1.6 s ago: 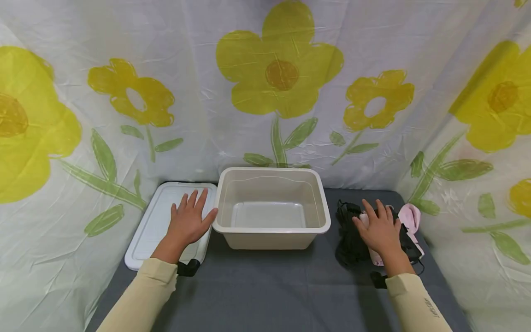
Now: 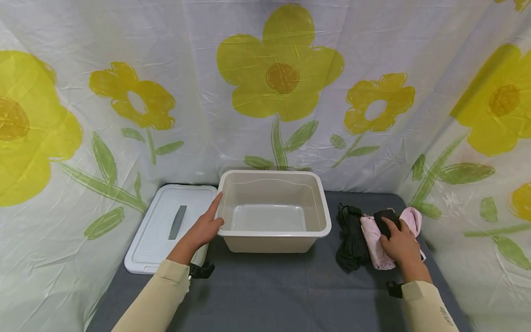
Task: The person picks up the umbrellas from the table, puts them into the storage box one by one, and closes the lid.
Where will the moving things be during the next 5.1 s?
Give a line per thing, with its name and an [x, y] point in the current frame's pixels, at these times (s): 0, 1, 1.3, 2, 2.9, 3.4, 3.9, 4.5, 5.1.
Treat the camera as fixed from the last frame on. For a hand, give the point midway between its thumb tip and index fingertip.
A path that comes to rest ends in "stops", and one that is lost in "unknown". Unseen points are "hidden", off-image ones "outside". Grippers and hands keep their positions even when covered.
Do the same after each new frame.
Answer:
small black folded umbrella: [390, 227] [389, 228] [389, 225] [385, 218] [347, 191] [333, 186] [320, 185] [301, 179] [285, 180]
right hand: [378, 226] [374, 227] [373, 226] [367, 212] [334, 190] [321, 182] [307, 175] [289, 168] [274, 169]

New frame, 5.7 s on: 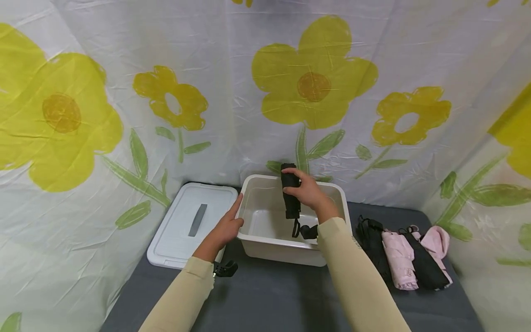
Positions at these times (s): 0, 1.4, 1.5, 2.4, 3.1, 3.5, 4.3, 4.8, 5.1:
small black folded umbrella: [290, 191] [275, 212] [275, 214] [276, 222] [259, 224] stops
right hand: [278, 180] [257, 203] [258, 205] [258, 213] [257, 208] [259, 207] [274, 200] [297, 203] [314, 208]

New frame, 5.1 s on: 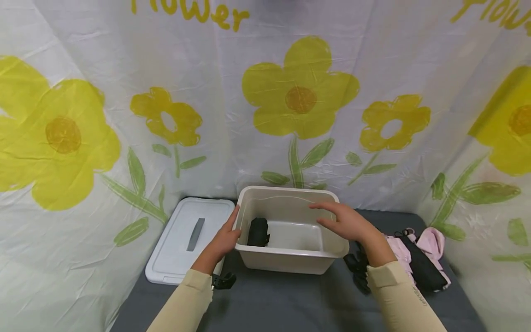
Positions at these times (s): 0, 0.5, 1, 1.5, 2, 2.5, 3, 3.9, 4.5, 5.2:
right hand: [308, 213] [336, 222] [353, 228] [364, 233] [371, 242] [373, 249] [377, 254] [376, 257] [376, 259] [378, 244]

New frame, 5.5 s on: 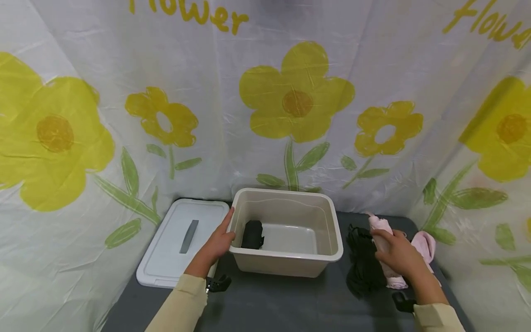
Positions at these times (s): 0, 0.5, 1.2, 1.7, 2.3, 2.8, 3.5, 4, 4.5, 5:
light pink folded umbrella: [386, 247] [375, 238] [363, 229] [351, 222] [339, 214] [325, 210] [309, 210] [302, 212] [297, 215] [294, 218]
right hand: [368, 242] [361, 234] [350, 221] [339, 215] [325, 209] [313, 206] [297, 207] [288, 209] [283, 212] [279, 216]

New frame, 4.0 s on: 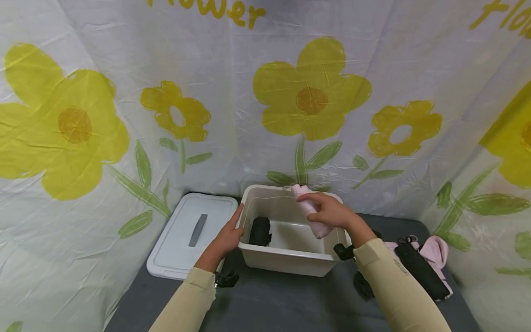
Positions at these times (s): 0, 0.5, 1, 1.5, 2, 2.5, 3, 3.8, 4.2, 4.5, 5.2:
light pink folded umbrella: [312, 211] [307, 214] [303, 217] [301, 221] [297, 225] [296, 228] [287, 233] [281, 234] stops
right hand: [298, 207] [292, 210] [288, 214] [285, 220] [283, 223] [281, 227] [275, 223] [274, 224] [277, 224] [281, 223] [290, 221]

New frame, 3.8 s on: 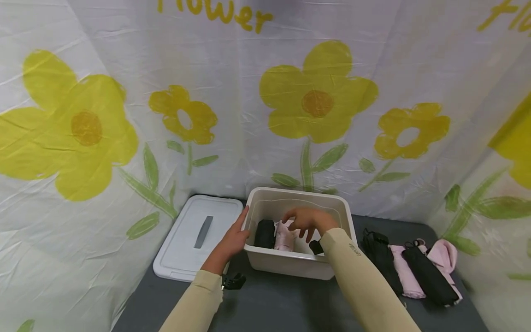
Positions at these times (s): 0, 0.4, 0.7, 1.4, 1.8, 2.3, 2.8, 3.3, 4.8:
right hand: [280, 226] [283, 226] [287, 225] [296, 223] [302, 224] [312, 224] [327, 226] [342, 228] [360, 249]

